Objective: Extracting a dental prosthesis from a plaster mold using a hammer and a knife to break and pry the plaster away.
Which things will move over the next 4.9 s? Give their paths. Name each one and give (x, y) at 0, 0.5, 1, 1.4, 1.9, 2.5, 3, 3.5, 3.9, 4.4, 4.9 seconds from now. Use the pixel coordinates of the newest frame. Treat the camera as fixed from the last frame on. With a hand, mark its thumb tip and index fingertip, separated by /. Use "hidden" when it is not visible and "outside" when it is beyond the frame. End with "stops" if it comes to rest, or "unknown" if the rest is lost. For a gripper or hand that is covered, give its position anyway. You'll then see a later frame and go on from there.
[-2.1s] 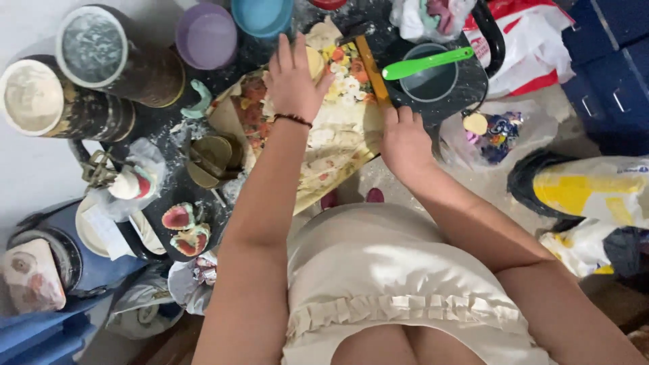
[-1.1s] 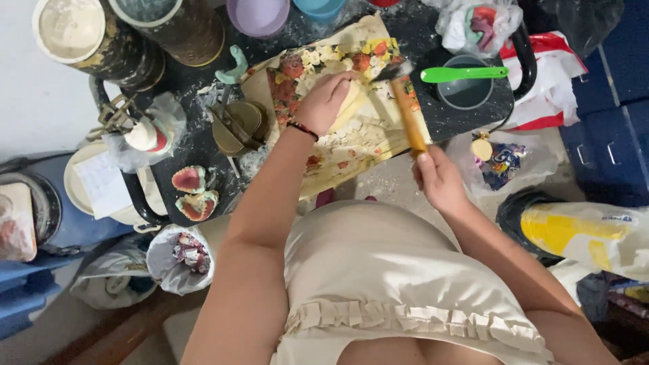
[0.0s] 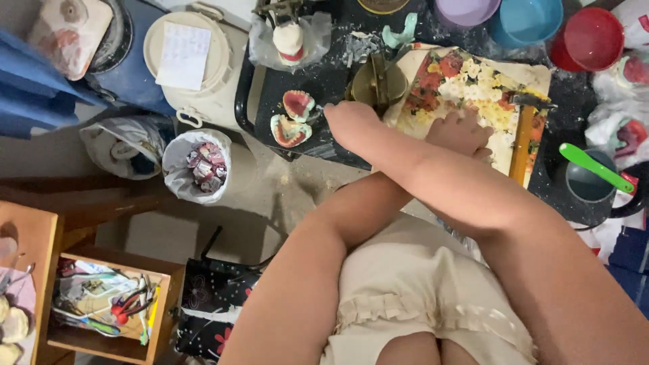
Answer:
thin knife with dark handle: (317, 114) (394, 127) (492, 143) (594, 161) (509, 163) (504, 160) (503, 161) (472, 160) (506, 155) (489, 154) (489, 154)
denture in plaster mold: (461, 140) (460, 132) (468, 133) (475, 134) (475, 135) (468, 143) (467, 145) (461, 153) stops
yellow plaster mold half: hidden hidden hidden hidden hidden hidden hidden hidden (414, 112) (437, 133) (501, 254)
left hand: (491, 150)/(482, 129) (492, 135)/(488, 127) (485, 136)/(484, 126) (493, 126)/(491, 124) (503, 125)/(491, 122) (502, 133)/(495, 127) (500, 134)/(494, 127) (495, 141)/(491, 131) (444, 85)/(451, 88) (464, 103)/(494, 103) (579, 279)/(598, 267)
right hand: (336, 127)/(336, 121) (329, 118)/(331, 121) (393, 114)/(391, 68) (557, 187)/(546, 178) (517, 173)/(521, 168) (518, 171)/(521, 166) (520, 171)/(522, 171) (486, 176)/(486, 179) (492, 168)/(511, 160) (504, 172)/(493, 152) (575, 276)/(553, 250)

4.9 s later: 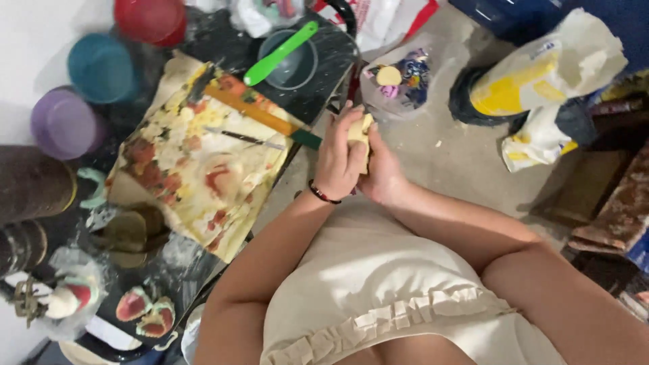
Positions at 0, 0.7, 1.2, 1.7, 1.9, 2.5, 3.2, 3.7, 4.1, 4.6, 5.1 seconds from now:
hammer with orange handle: (256, 111) (256, 111) (256, 111) (256, 111) (246, 107) (277, 128) (268, 152) (285, 126) (271, 151) (273, 136) (241, 110)
denture in plaster mold: (220, 179) (220, 179) (220, 179) (216, 181) (207, 181) (212, 164) (212, 163) (215, 159) (215, 163) (215, 162) (167, 212)
yellow plaster mold half: (360, 140) (405, 89) hidden hidden hidden hidden hidden hidden hidden hidden hidden
left hand: (359, 139)/(357, 111) (329, 158)/(330, 147) (224, 204)/(200, 200) (238, 192)/(191, 176) (232, 194)/(184, 165) (198, 154)/(191, 142) (195, 146)/(198, 142) (195, 147)/(196, 142) (195, 146)/(198, 142) (195, 148)/(196, 142) (121, 206)/(150, 184)
right hand: (370, 123)/(344, 125) (420, 74)/(424, 66) (357, 89)/(346, 72) (284, 139)/(268, 109) (280, 138)/(273, 108) (307, 163)/(305, 140) (295, 171)/(303, 163) (302, 164)/(306, 159) (302, 170)/(309, 162) (295, 165)/(301, 166) (234, 166)/(190, 156)

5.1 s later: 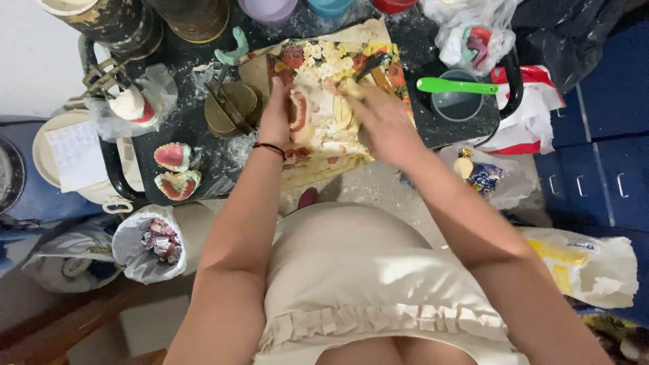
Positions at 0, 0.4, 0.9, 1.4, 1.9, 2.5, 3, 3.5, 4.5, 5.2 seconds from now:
hammer with orange handle: (382, 83) (382, 83) (382, 83) (382, 83) (382, 83) (392, 104) (397, 127) (376, 150) (392, 115) (392, 115)
denture in plaster mold: (298, 113) (290, 120) (298, 120) (309, 120) (326, 117) (330, 112) (337, 117) (339, 116) (287, 99) (304, 114)
broken yellow plaster pieces: (345, 106) (338, 105) (340, 96) (500, 120) (477, 186) (477, 186) (477, 186) (477, 186) hidden hidden
small yellow plaster chunks: hidden hidden hidden hidden hidden hidden hidden hidden (329, 131) (354, 124)
left hand: (278, 79)/(297, 83) (257, 89)/(287, 95) (269, 87)/(293, 97) (289, 87)/(305, 103) (319, 112)/(302, 93) (329, 112)/(319, 91) (336, 91)/(327, 100) (334, 83)/(326, 110) (275, 76)/(290, 101) (285, 87)/(296, 111)
right hand: (364, 126)/(352, 91) (358, 124)/(331, 110) (351, 124)/(341, 105) (507, 127)/(508, 102) (508, 204)/(516, 184) (412, 151)/(419, 127) (409, 162)/(404, 164) (395, 179)/(397, 193) (345, 135)/(336, 101) (350, 125)/(347, 121)

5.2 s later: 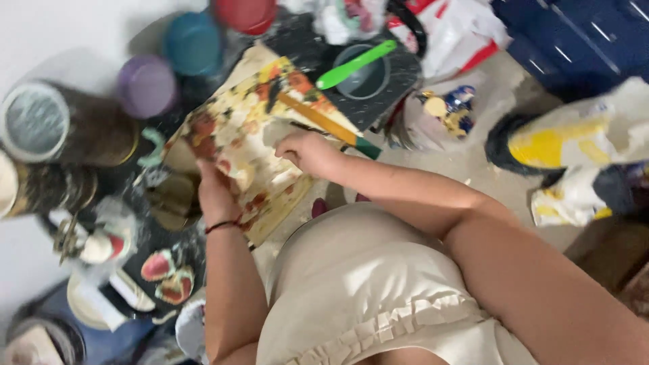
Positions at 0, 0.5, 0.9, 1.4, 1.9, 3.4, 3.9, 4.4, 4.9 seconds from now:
hammer with orange handle: (319, 120) (319, 120) (319, 120) (319, 116) (323, 131) (307, 158) (307, 158) (297, 114) (298, 113)
denture in plaster mold: (235, 174) (253, 160) (242, 163) (256, 161) (263, 154) (264, 159) (263, 159) (232, 156) (211, 187)
small yellow plaster chunks: (287, 152) (476, 110) hidden hidden hidden hidden hidden hidden hidden
flat yellow plaster fragments: hidden hidden hidden hidden hidden hidden hidden (263, 152) (244, 150)
left hand: (206, 162)/(231, 172) (231, 150)/(223, 153) (254, 158)/(240, 151) (280, 184)/(244, 137) (280, 171)/(249, 135) (279, 170)/(248, 137) (279, 171)/(246, 137) (253, 171)/(216, 145) (201, 198)/(219, 174)
right hand: (284, 155)/(280, 154) (492, 86)/(482, 94) (412, 104)/(407, 106) (353, 145)/(348, 122) (354, 171)/(347, 170) (338, 180)/(341, 175) (343, 177)/(347, 173) (329, 146)/(333, 130) (249, 174)/(231, 147)

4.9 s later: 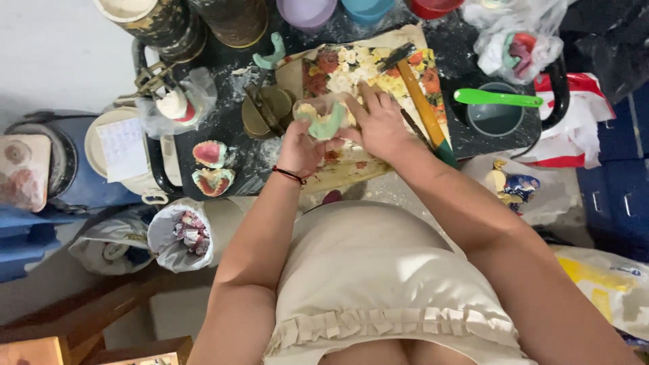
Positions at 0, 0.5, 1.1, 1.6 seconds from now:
flat yellow plaster fragments: (357, 106) (354, 108) (479, 156) (531, 196)
left hand: (308, 120)/(333, 111) (306, 119)/(329, 121) (313, 117)/(316, 123) (317, 121)/(326, 122)
right hand: (347, 128)/(350, 96) (346, 117)/(354, 97) (505, 125)/(486, 128) (592, 202)/(582, 206)

